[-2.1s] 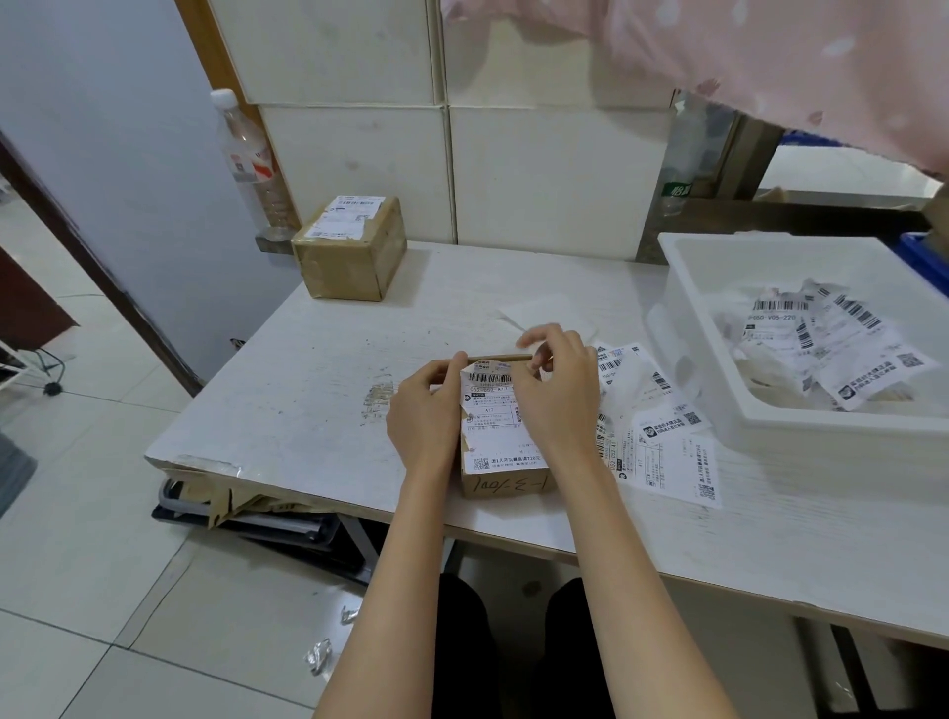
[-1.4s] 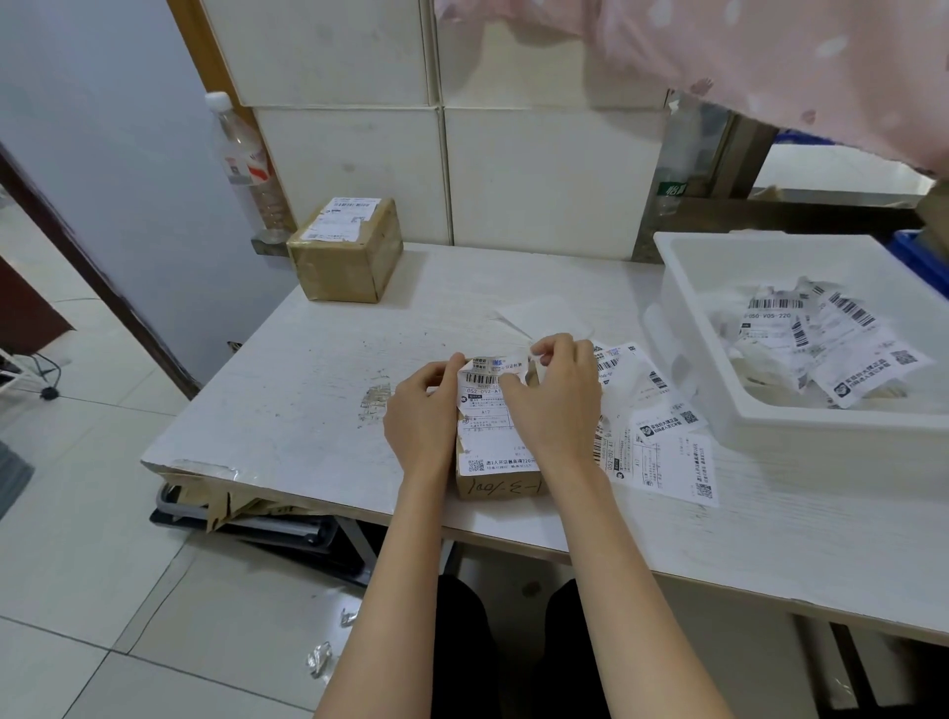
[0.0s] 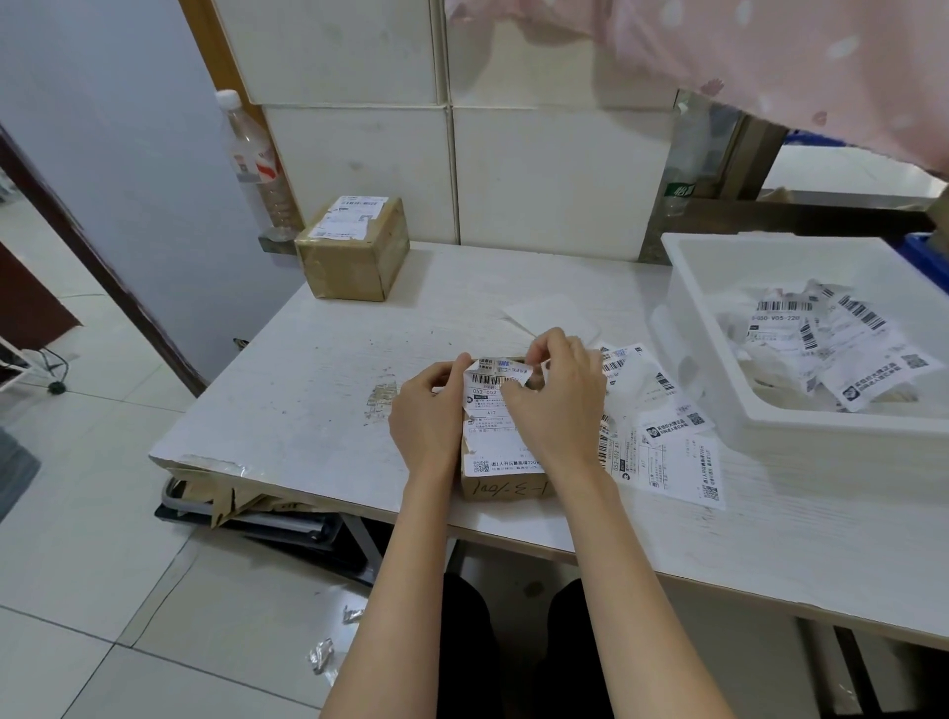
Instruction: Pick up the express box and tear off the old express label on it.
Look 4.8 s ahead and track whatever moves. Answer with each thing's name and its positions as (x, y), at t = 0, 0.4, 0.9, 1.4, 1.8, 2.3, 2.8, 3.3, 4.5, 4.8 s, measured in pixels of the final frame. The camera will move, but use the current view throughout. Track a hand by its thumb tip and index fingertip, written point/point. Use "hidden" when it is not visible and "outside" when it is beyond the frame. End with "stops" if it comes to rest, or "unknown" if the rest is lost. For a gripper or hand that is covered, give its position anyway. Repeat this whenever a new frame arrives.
right hand: (512, 383)/(527, 364) (517, 375)/(495, 393) (498, 395)/(479, 372) (516, 381)/(494, 344) (520, 390)/(517, 383) (507, 395)/(528, 364) (522, 395)/(524, 368) (513, 389)/(520, 389) (515, 384)/(524, 375) (513, 391)/(523, 361)

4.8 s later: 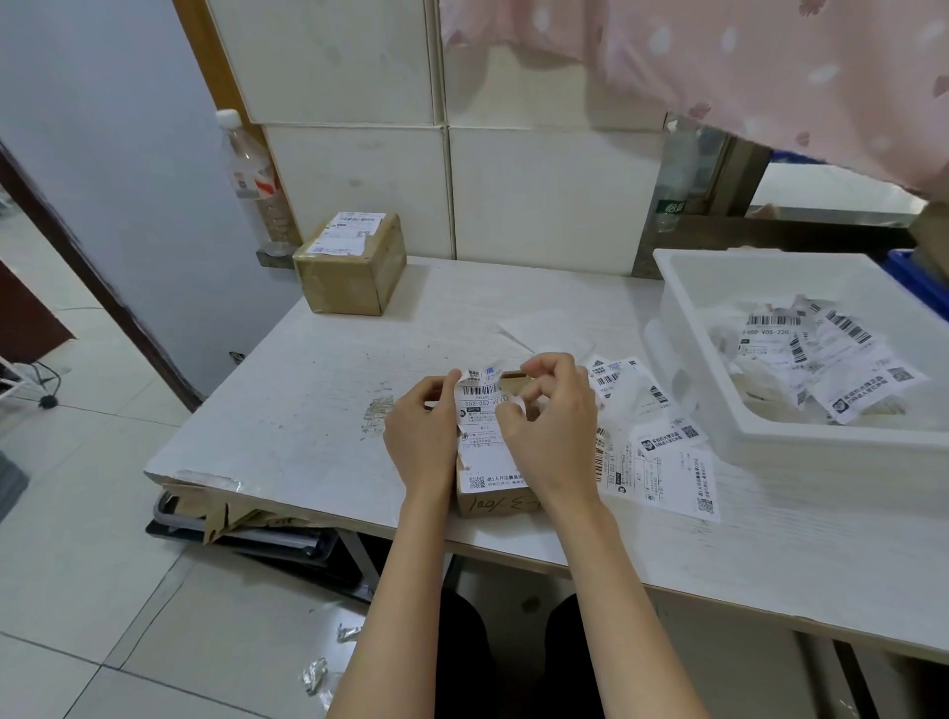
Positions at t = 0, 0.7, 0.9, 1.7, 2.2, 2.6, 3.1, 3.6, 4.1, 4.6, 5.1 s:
right hand: (509, 405)/(519, 376) (456, 428)/(469, 427) (463, 449)/(479, 439) (483, 442)/(467, 423) (458, 430)/(469, 424) (480, 419)/(482, 427) (481, 420)/(481, 404) (482, 428)/(496, 401) (469, 489)/(479, 478) (467, 465)/(490, 458) (492, 437)/(495, 440)

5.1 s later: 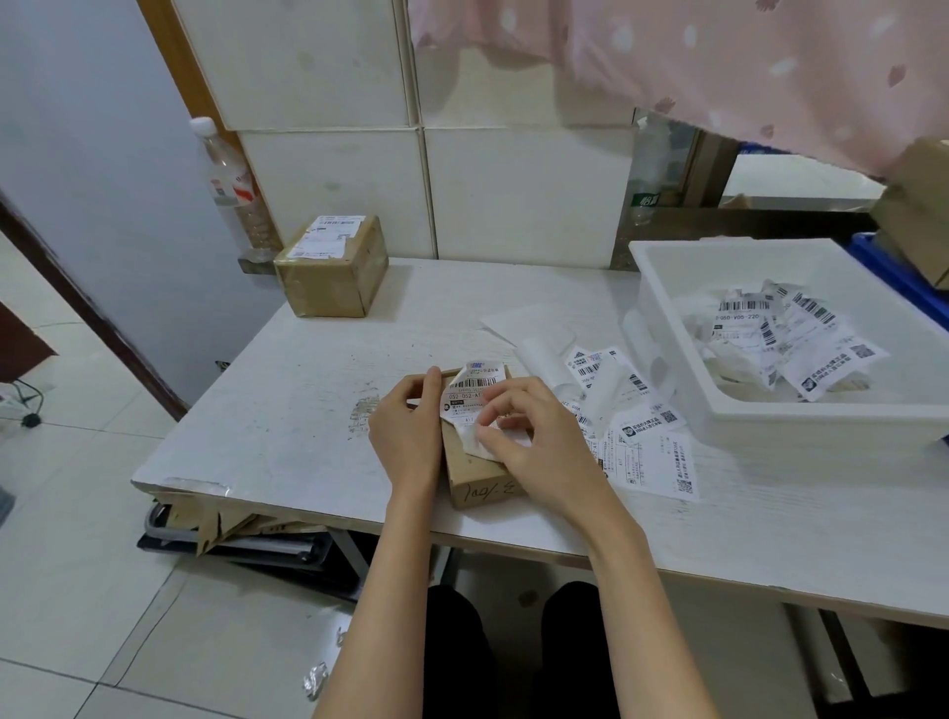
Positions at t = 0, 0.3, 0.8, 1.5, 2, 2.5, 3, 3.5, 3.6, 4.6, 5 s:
old torn express label: (477, 409) (478, 409) (478, 408) (481, 409) (488, 411) (489, 410) (483, 409) (490, 411) (490, 411) (495, 418) (498, 419)
right hand: (475, 430)/(479, 432) (481, 468)/(479, 448) (490, 429)/(477, 422) (492, 418)/(479, 402) (548, 423)/(523, 427) (526, 447)/(526, 441) (488, 402)/(490, 403) (523, 384)/(532, 397) (521, 388)/(524, 389) (521, 397)/(544, 360) (532, 385)/(547, 362)

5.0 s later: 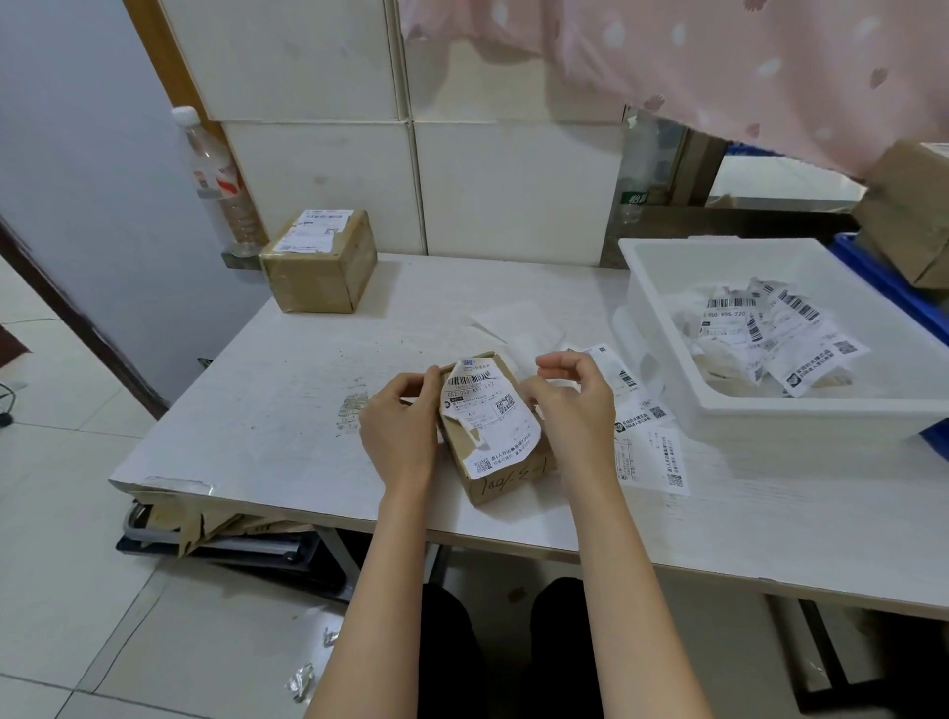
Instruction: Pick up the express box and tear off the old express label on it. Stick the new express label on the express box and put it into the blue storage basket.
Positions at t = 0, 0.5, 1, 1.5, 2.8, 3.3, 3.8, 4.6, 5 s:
old torn express label: (489, 415) (485, 419) (504, 422) (522, 419) (500, 416) (484, 390) (533, 323) (755, 303) (726, 320)
left hand: (434, 365)/(441, 383) (433, 366)/(443, 382) (431, 365)/(439, 382) (430, 367)/(440, 385) (430, 368)/(439, 385) (434, 374)/(443, 384) (454, 290)/(464, 307) (671, 337)/(680, 360) (672, 339)/(680, 360)
right hand: (523, 381)/(538, 357) (484, 396)/(438, 362) (520, 406)/(487, 407) (536, 417)/(511, 408) (506, 407)/(501, 400) (474, 381)/(485, 385) (551, 349)/(549, 320) (767, 315)/(805, 296) (734, 348)/(769, 320)

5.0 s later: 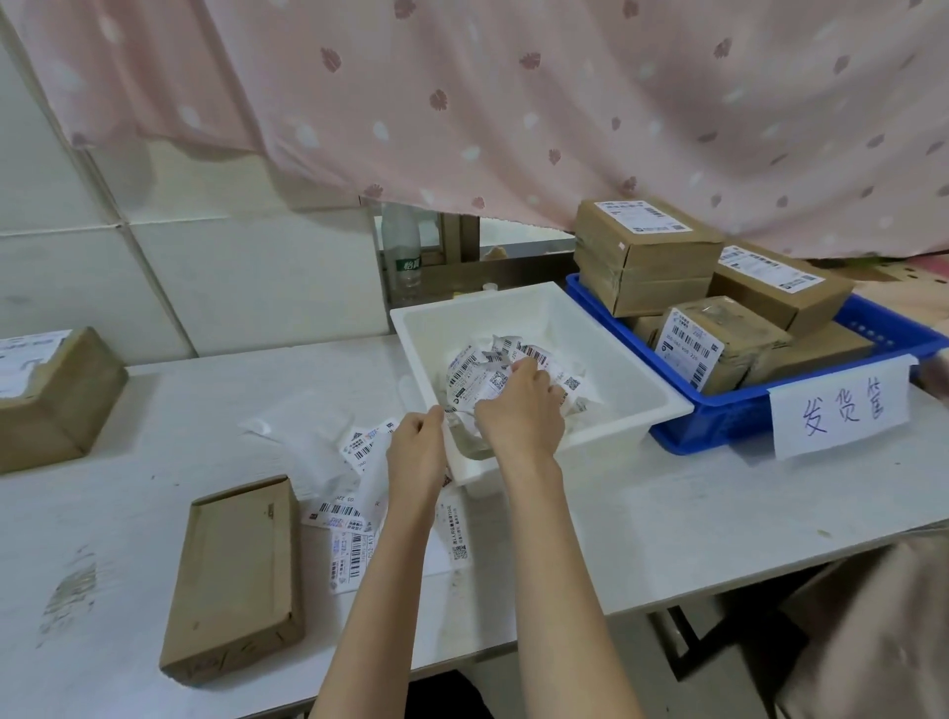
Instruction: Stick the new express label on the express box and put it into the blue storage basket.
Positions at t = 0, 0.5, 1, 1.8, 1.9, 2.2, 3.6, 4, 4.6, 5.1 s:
new white express label: (371, 463) (371, 463) (371, 463) (371, 463) (371, 463) (371, 463) (356, 473) (354, 466) (334, 495) (334, 498)
left hand: (435, 409)/(445, 428) (436, 408)/(445, 429) (437, 408)/(441, 431) (390, 419)/(422, 445) (370, 420)/(402, 450) (311, 442)/(338, 469) (340, 492)/(305, 479) (331, 492)/(319, 479) (325, 475)/(324, 458) (306, 463)/(321, 459)
right hand: (490, 403)/(515, 370) (488, 401)/(520, 368) (481, 371)/(517, 378) (480, 364)/(487, 351) (463, 357)/(463, 351) (372, 400)/(360, 396) (369, 497)/(368, 465) (341, 504)/(354, 487) (321, 461)/(326, 477) (319, 461)/(328, 476)

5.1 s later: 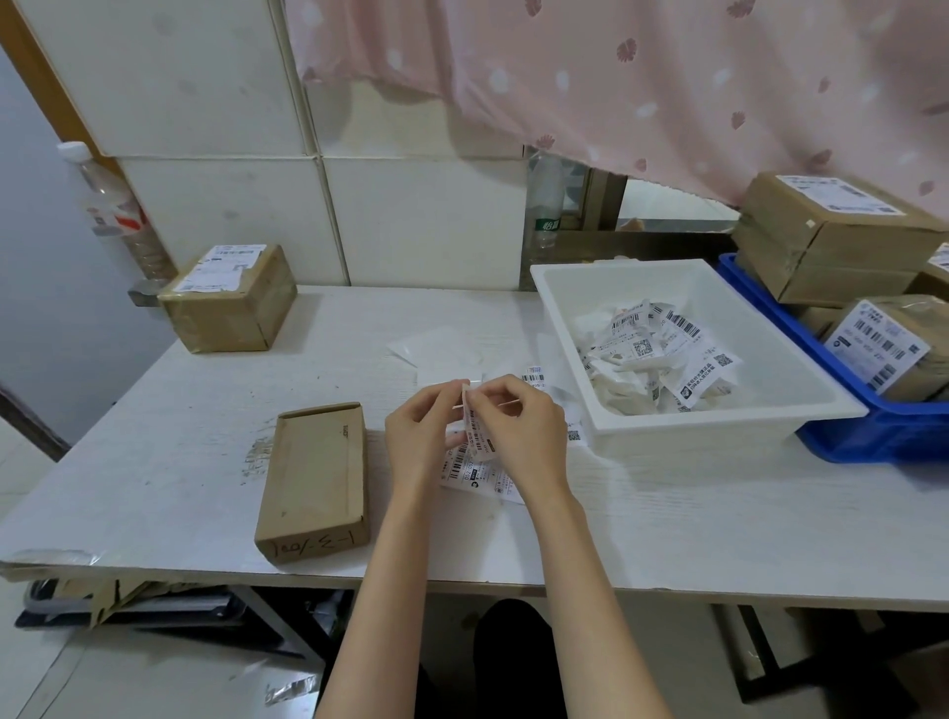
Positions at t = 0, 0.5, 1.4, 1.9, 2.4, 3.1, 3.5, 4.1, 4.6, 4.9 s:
new white express label: (476, 422) (480, 428) (486, 391) (491, 390) (521, 381) (559, 371) (551, 365) (500, 388) (410, 402) (344, 428)
translucent label backing sheet: hidden hidden (473, 388) (475, 388) (476, 382) (474, 405) (495, 405) hidden hidden hidden
left hand: (456, 387)/(468, 386) (466, 384)/(475, 390) (475, 401)/(443, 389) (443, 398)/(464, 381) (449, 408)/(449, 382) (441, 427)/(439, 400) (533, 362)/(502, 359) (496, 390)/(493, 365) (393, 376)/(376, 421) (322, 411)/(304, 408)
right hand: (469, 386)/(474, 402) (474, 385)/(472, 399) (513, 386)/(495, 374) (527, 384)/(498, 375) (556, 348)/(529, 341) (617, 326)/(591, 318) (601, 309)/(574, 324) (539, 328)/(540, 350) (431, 370)/(444, 399) (355, 400)/(380, 423)

